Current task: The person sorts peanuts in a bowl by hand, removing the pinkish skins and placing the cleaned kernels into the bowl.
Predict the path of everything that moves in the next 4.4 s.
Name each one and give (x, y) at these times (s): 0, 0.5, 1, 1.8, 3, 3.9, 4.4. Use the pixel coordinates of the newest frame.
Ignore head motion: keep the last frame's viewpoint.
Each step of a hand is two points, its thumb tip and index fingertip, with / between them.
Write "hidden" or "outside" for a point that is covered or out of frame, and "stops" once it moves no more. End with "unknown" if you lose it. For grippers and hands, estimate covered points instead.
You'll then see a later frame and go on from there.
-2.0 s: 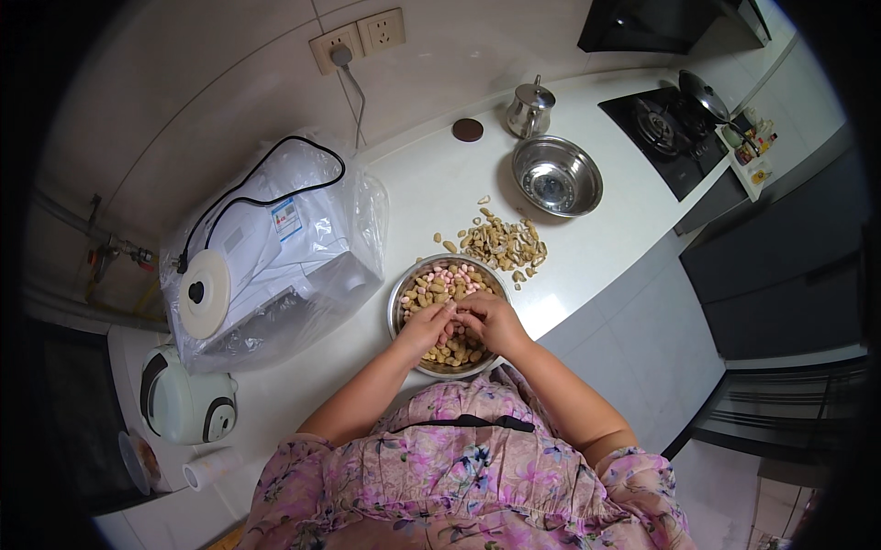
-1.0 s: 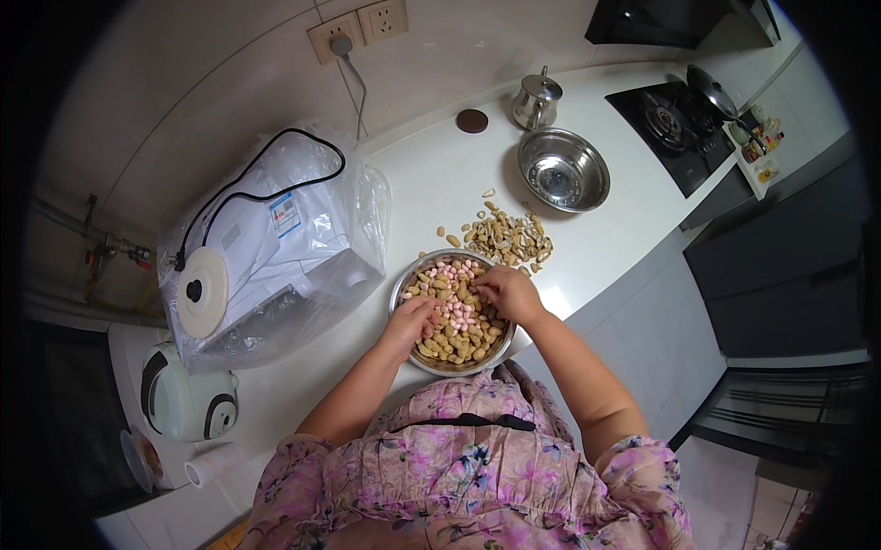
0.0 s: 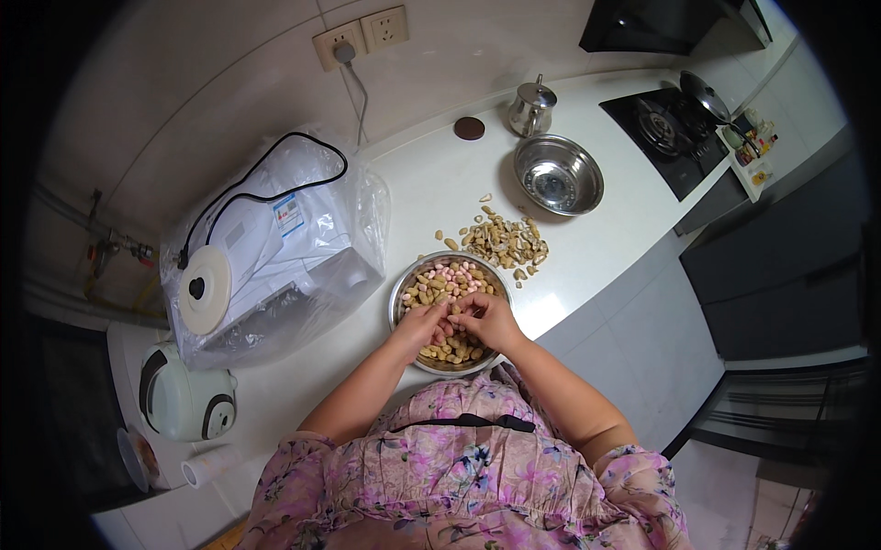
peanut in shell: (453, 318) (458, 311) (457, 314) (446, 306) (458, 297) (451, 292) (451, 295)
right hand: (457, 317)/(460, 311) (458, 315)/(464, 312) (459, 320)/(462, 305) (452, 311)/(452, 303) (465, 298)/(459, 297) (464, 299)/(464, 291) (456, 303)/(455, 286)

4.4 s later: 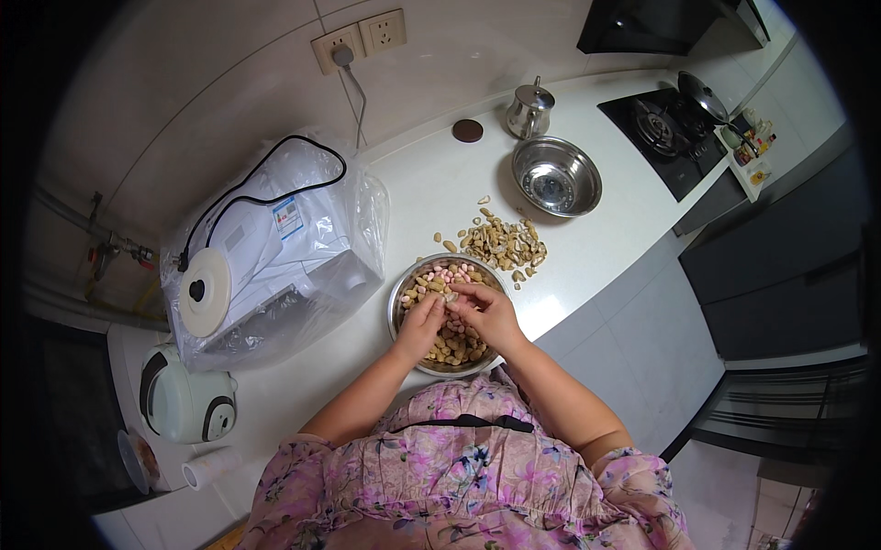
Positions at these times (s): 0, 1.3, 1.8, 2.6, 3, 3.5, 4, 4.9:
peanut in shell: (449, 297) (454, 296) (498, 275) (456, 297) (456, 300) (455, 297) (464, 309) (454, 312)
left hand: (439, 298)/(450, 302) (446, 295)/(462, 302) (441, 212)/(450, 216) (450, 289)/(459, 306) (448, 294)/(462, 305) (446, 293)/(455, 292) (460, 314)/(469, 300) (447, 306)/(449, 302)
right hand: (454, 305)/(453, 288) (461, 303)/(462, 289) (497, 276)/(503, 263) (458, 305)/(463, 294) (462, 304)/(462, 300) (473, 293)/(461, 294) (469, 301)/(465, 292) (462, 320)/(468, 305)

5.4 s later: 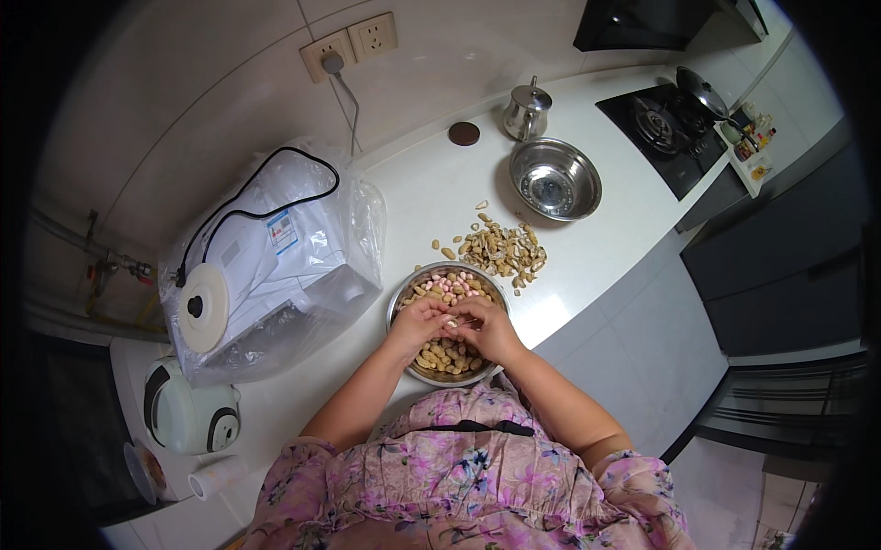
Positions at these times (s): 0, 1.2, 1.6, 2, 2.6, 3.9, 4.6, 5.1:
peanut in shell: hidden hidden (463, 297) (454, 318) (456, 317) (461, 306) (459, 311) (460, 321)
left hand: (448, 315)/(449, 309) (425, 311)/(432, 306) (433, 306)/(446, 313) (443, 308)/(456, 326) (446, 306)/(457, 329) (448, 312)/(461, 323) (452, 316)/(456, 312) (457, 324)/(456, 315)
right hand: (455, 329)/(453, 312) (483, 291)/(483, 286) (472, 309)/(472, 298) (462, 326)/(458, 314) (457, 324)/(464, 318) (468, 302)/(460, 300) (465, 312)/(459, 306) (469, 305)/(466, 309)

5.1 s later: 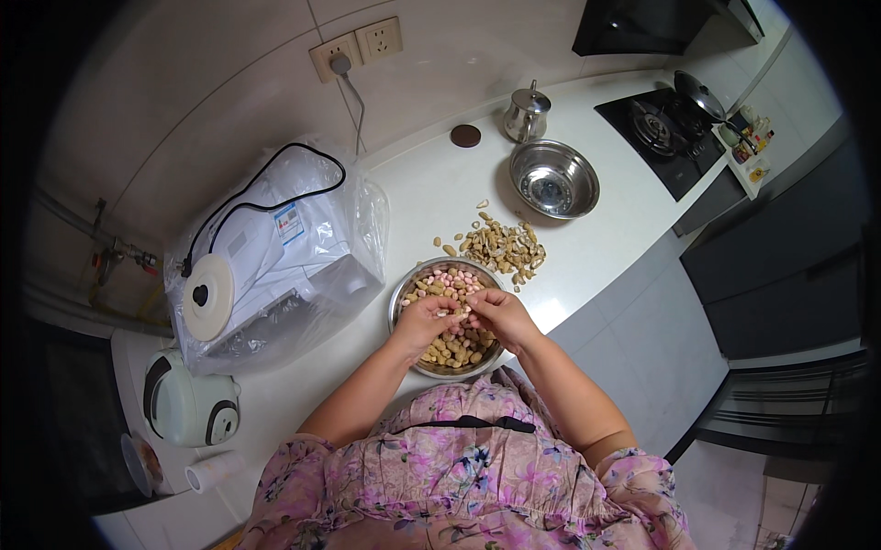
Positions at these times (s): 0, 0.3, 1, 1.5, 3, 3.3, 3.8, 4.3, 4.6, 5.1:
peanut in shell: (461, 313) (459, 313) (454, 306) (447, 302) (473, 284) (476, 291) (471, 294) (469, 297) (462, 296) (453, 292)
left hand: (458, 316)/(457, 308) (454, 317)/(455, 309) (445, 312)/(449, 304) (438, 305)/(444, 300) (466, 282)/(469, 278) (467, 291)/(473, 285) (464, 302)/(465, 291) (462, 301)/(467, 293) (452, 298)/(457, 291) (454, 300)/(454, 285)
right hand: (470, 298)/(467, 301) (467, 301)/(465, 304) (468, 303)/(460, 299) (461, 314)/(461, 303) (473, 297)/(476, 286) (473, 298)/(477, 285) (476, 299)/(473, 289) (477, 294)/(471, 294) (481, 289)/(477, 289) (500, 271)/(502, 263)

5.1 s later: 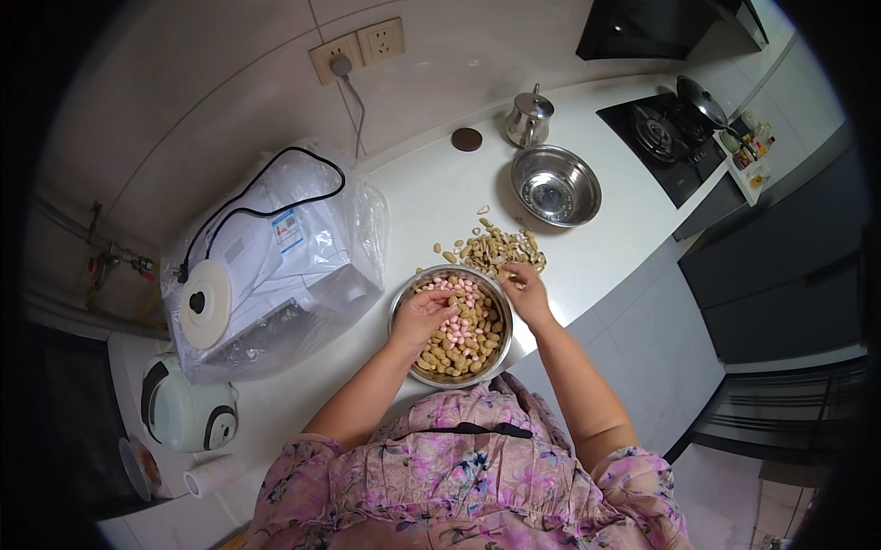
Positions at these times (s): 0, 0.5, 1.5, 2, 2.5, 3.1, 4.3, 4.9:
left hand: (454, 309)/(454, 294) (456, 312)/(458, 295) (452, 314)/(451, 313) (439, 301)/(453, 312) (441, 298)/(458, 305) (449, 305)/(461, 308) stops
right hand: (500, 279)/(502, 271) (465, 308)/(462, 301) (461, 320)/(464, 315) (506, 282)/(504, 272) (455, 315)/(454, 292) (457, 316)/(455, 297) (458, 317)/(459, 308) (462, 320)/(465, 309)

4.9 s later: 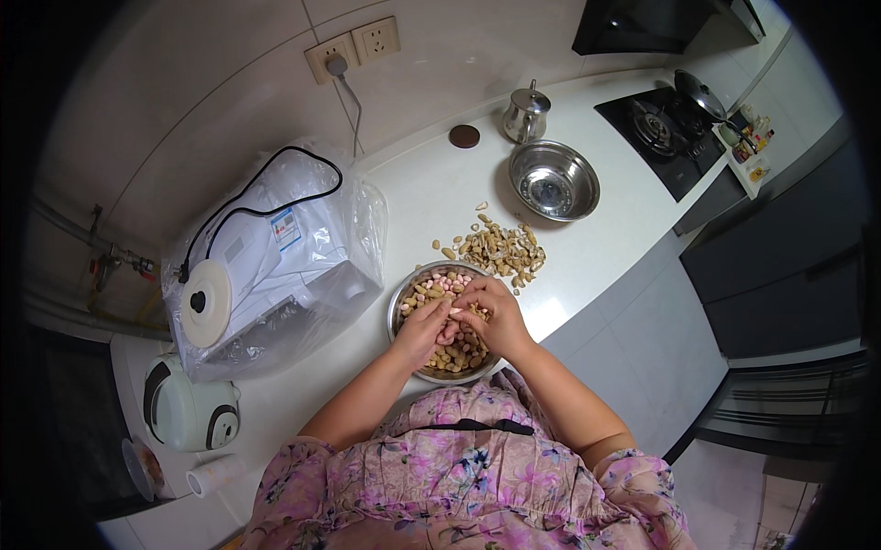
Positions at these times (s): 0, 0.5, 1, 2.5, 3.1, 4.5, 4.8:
peanut in shell: hidden hidden hidden (486, 321) (461, 319) stops
left hand: (446, 300)/(459, 309) (431, 298)/(444, 295) (433, 304)/(457, 306) (429, 319)/(437, 316) (453, 325)/(460, 314) (453, 317)/(460, 299) (457, 314)/(466, 305)
right hand: (461, 315)/(464, 304) (465, 311)/(466, 298) (460, 327)/(455, 312) (494, 327)/(495, 316) (468, 330)/(473, 316) (465, 319)/(470, 308) (465, 325)/(469, 315)

